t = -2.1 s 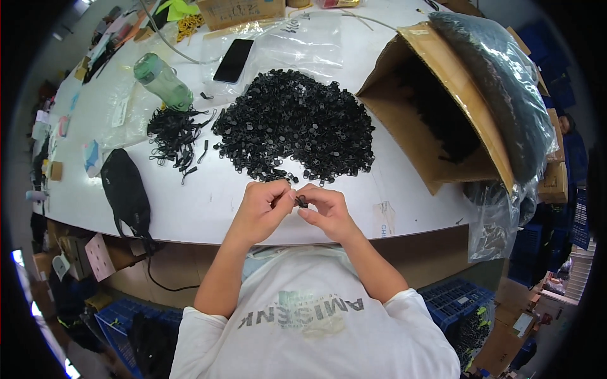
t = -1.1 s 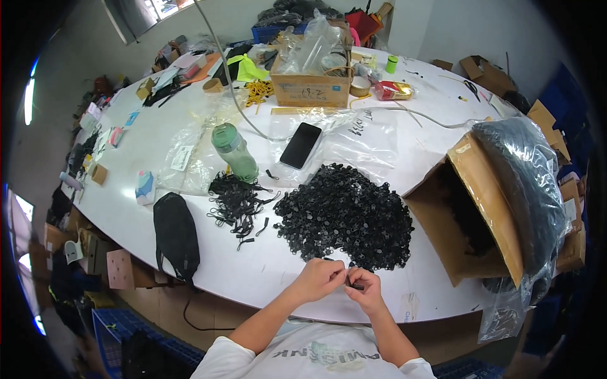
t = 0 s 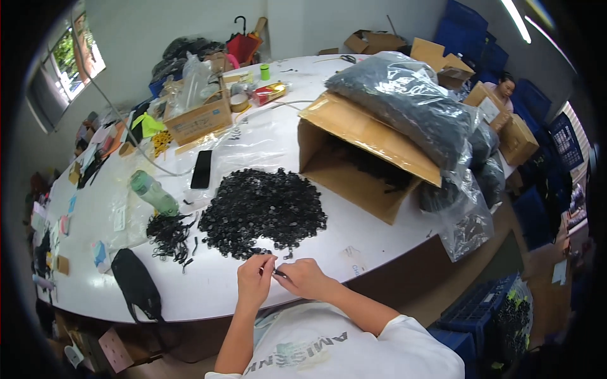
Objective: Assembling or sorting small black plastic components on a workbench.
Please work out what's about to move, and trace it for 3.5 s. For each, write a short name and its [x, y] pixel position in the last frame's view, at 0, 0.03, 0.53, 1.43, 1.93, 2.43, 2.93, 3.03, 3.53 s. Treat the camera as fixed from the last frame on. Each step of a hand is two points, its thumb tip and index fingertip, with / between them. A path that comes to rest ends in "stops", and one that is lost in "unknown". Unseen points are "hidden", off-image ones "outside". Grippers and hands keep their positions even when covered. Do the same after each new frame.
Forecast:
black zipper slider with cord pull: [279, 273] [281, 272] [280, 261] [279, 261] [278, 266] [273, 257] [273, 261] [280, 264] [293, 268]
left hand: [272, 261]/[274, 262] [273, 261]/[276, 260] [268, 253]/[272, 252] [274, 265]/[275, 255] [273, 269]/[273, 263] [263, 253]/[263, 254] [270, 262]/[267, 259] [281, 270]/[275, 265] [290, 263]/[288, 261]
right hand: [280, 278]/[286, 275] [280, 277]/[284, 274] [273, 265]/[276, 261] [279, 264]/[284, 263] [279, 271]/[285, 270] [272, 260]/[279, 257] [269, 264]/[276, 260] [274, 269]/[281, 264] [293, 273]/[295, 277]

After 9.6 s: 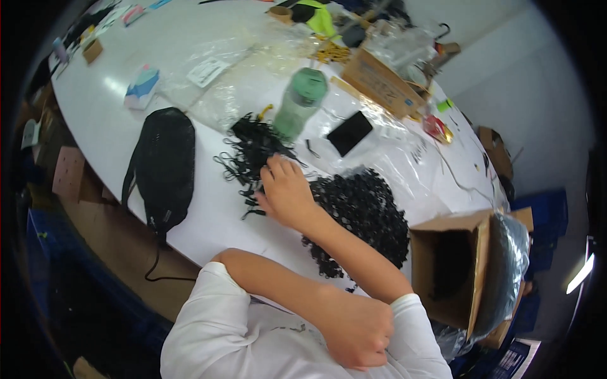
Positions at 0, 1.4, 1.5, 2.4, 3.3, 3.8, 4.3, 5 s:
bunch of black cord pulls: hidden [244, 172] [252, 163] [329, 151] [417, 257] [394, 255] [394, 259] [381, 254]
left hand: [365, 356]/[363, 343] [387, 297]/[380, 284] [385, 298]/[378, 284] [389, 287]/[374, 274] [387, 216]/[385, 204] [334, 263]/[339, 246] [343, 252]/[342, 243] [346, 248]/[347, 244]
right hand: [257, 199]/[261, 177] [242, 176]/[247, 164] [249, 169]/[252, 161] [336, 107]/[325, 139] [443, 244]/[424, 229] [409, 234]/[397, 234] [398, 239]/[393, 230] [381, 246]/[381, 246]

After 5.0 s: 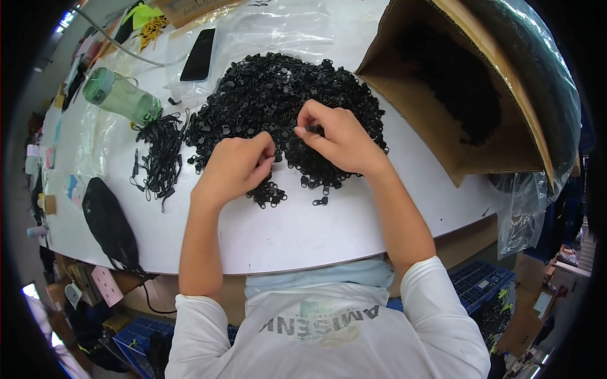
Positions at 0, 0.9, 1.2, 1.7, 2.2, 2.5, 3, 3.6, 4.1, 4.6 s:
bunch of black cord pulls: [314, 133] [296, 164] [295, 162] [295, 159] [289, 162] [287, 168] [307, 150] [306, 155] [312, 160] [314, 160]
small black zipper slider: [277, 157] [275, 157] [276, 155] [274, 154] [277, 150] [278, 147] [280, 143] [278, 151] [283, 175] [285, 176]
left hand: [269, 159]/[264, 155] [264, 154]/[269, 148] [264, 154]/[271, 148] [262, 151]/[268, 146] [273, 138]/[270, 141] [271, 137]/[267, 140] [271, 139]/[270, 137] [272, 146]/[269, 143] [275, 165]/[274, 163] [276, 167]/[277, 164]
right hand: [300, 124]/[307, 124] [304, 160]/[284, 150] [303, 163]/[287, 152] [305, 155]/[296, 149] [289, 160]/[292, 150] [285, 154]/[291, 154] [291, 140]/[285, 126] [300, 150]/[283, 140] [292, 172]/[287, 170] [290, 173]/[285, 174]

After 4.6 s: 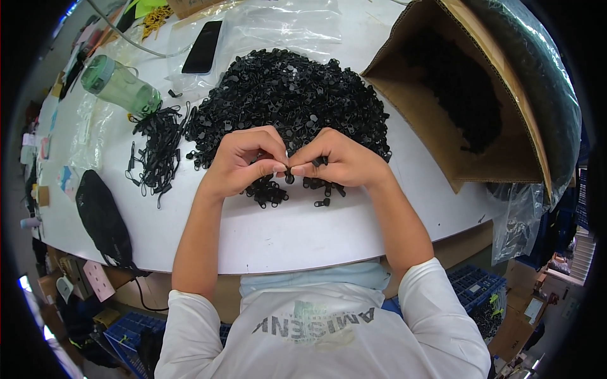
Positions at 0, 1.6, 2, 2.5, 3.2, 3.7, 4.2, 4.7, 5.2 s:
bunch of black cord pulls: [320, 162] [311, 155] [303, 159] [307, 152] stops
small black zipper slider: [289, 176] [286, 137] hidden hidden [276, 131] [283, 133] stops
left hand: [281, 167]/[282, 164] [279, 134]/[279, 151] [272, 129]/[266, 148] [270, 126]/[267, 147] [272, 123]/[277, 134] [279, 130]/[285, 121] [280, 137]/[288, 126] [275, 139]/[283, 128] [274, 139]/[282, 128]
right hand: [295, 173]/[289, 174] [292, 146]/[293, 137] [289, 154]/[290, 144] [290, 150]/[292, 140] [289, 152]/[291, 142] [286, 150]/[290, 140] [287, 146]/[291, 140] stops

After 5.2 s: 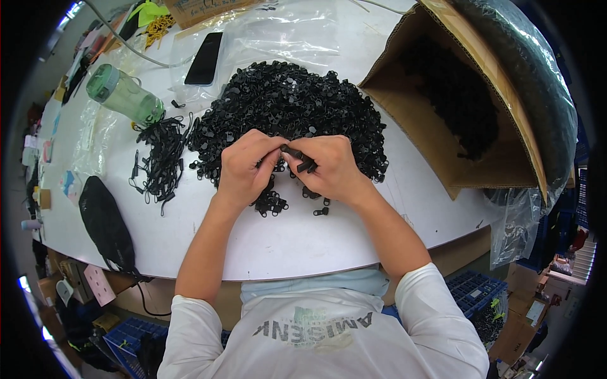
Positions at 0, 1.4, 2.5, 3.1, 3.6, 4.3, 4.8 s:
bunch of black cord pulls: [304, 162] [305, 161] hidden [305, 161] [303, 164] [300, 168] [302, 175]

